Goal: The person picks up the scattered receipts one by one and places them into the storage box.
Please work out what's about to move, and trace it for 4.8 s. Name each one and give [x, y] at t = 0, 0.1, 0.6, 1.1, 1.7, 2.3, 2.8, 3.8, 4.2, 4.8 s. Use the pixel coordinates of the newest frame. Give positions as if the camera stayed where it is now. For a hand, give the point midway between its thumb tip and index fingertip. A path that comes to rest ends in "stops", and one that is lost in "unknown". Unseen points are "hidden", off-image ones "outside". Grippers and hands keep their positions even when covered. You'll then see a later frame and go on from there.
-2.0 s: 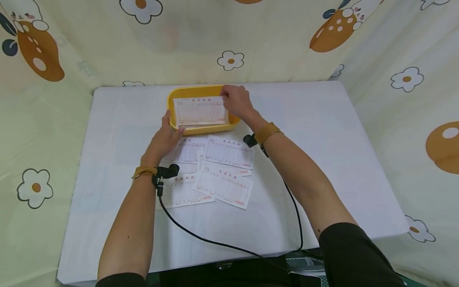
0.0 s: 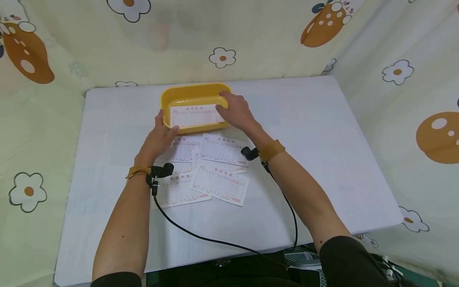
right hand: [226, 101] [228, 102] [243, 115] [252, 131] [258, 143] [257, 146] [262, 145] stops

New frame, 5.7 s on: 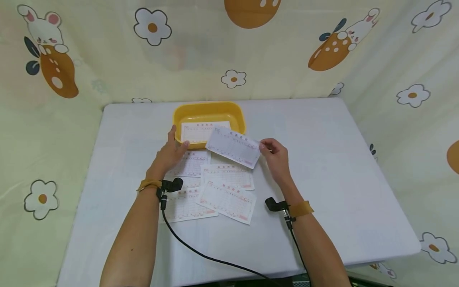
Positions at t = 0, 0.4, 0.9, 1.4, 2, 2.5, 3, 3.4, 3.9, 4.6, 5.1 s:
pale purple receipt: [233, 147] [231, 131] [222, 118] [218, 109] [209, 118] [202, 125] [205, 130] stops
right hand: [267, 144] [264, 130] [256, 115] [250, 105] [238, 107] [229, 113] [229, 110] [231, 111] [239, 119] [251, 145] [255, 178]

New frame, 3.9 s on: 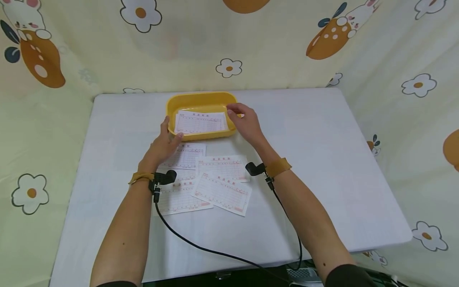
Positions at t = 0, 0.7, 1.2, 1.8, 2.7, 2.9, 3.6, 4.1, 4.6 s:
white receipt with red print: [221, 193] [221, 193] [221, 193] [220, 195] [223, 192] [225, 191] [222, 182] [218, 169] [214, 152]
right hand: [235, 110] [247, 138] [252, 171] [252, 189] [258, 187] [259, 185] [258, 179] [253, 168] [250, 151]

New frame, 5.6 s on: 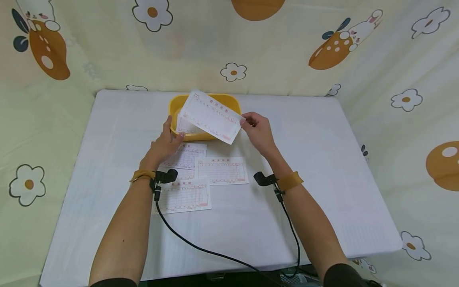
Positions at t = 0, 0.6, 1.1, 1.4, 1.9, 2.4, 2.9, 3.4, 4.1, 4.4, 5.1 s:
white receipt with red print: [211, 116] [207, 102] [206, 102] [205, 107] [204, 116] [206, 125] stops
right hand: [247, 120] [245, 105] [240, 99] [237, 101] [232, 106] [231, 105] [233, 110] [247, 120] [251, 148] [250, 157] [256, 172]

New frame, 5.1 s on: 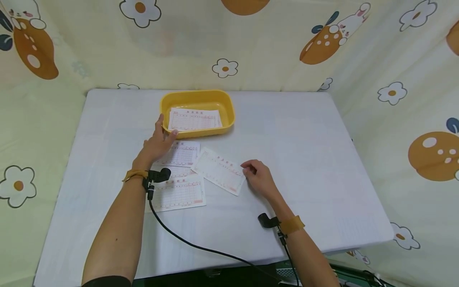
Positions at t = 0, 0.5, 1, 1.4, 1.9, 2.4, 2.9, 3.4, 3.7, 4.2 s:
white receipt with red print: [219, 171] [224, 165] [223, 161] [222, 153] [216, 140] [211, 123] [207, 111] [205, 98] [204, 94] [197, 96]
right hand: [250, 167] [254, 165] [254, 164] [253, 157] [247, 145] [244, 130] [239, 116] [237, 101] [235, 95] [228, 93]

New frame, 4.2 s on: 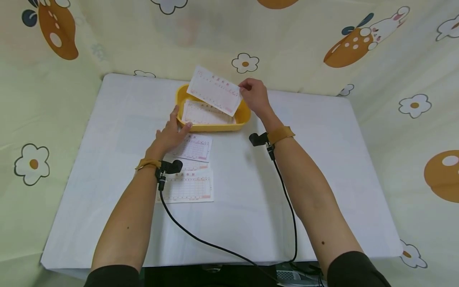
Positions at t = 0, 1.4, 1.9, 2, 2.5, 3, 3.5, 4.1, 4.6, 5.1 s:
white receipt with red print: [214, 91] [211, 116] stops
white receipt with red print: [185, 187] [185, 187] [185, 187] [185, 187] [186, 187] [193, 187] [211, 188] [226, 188] [235, 178] [227, 155]
right hand: [247, 90] [230, 118] [216, 161] [215, 167] [219, 174] [228, 174] [246, 178] [262, 181] [271, 175] [263, 153]

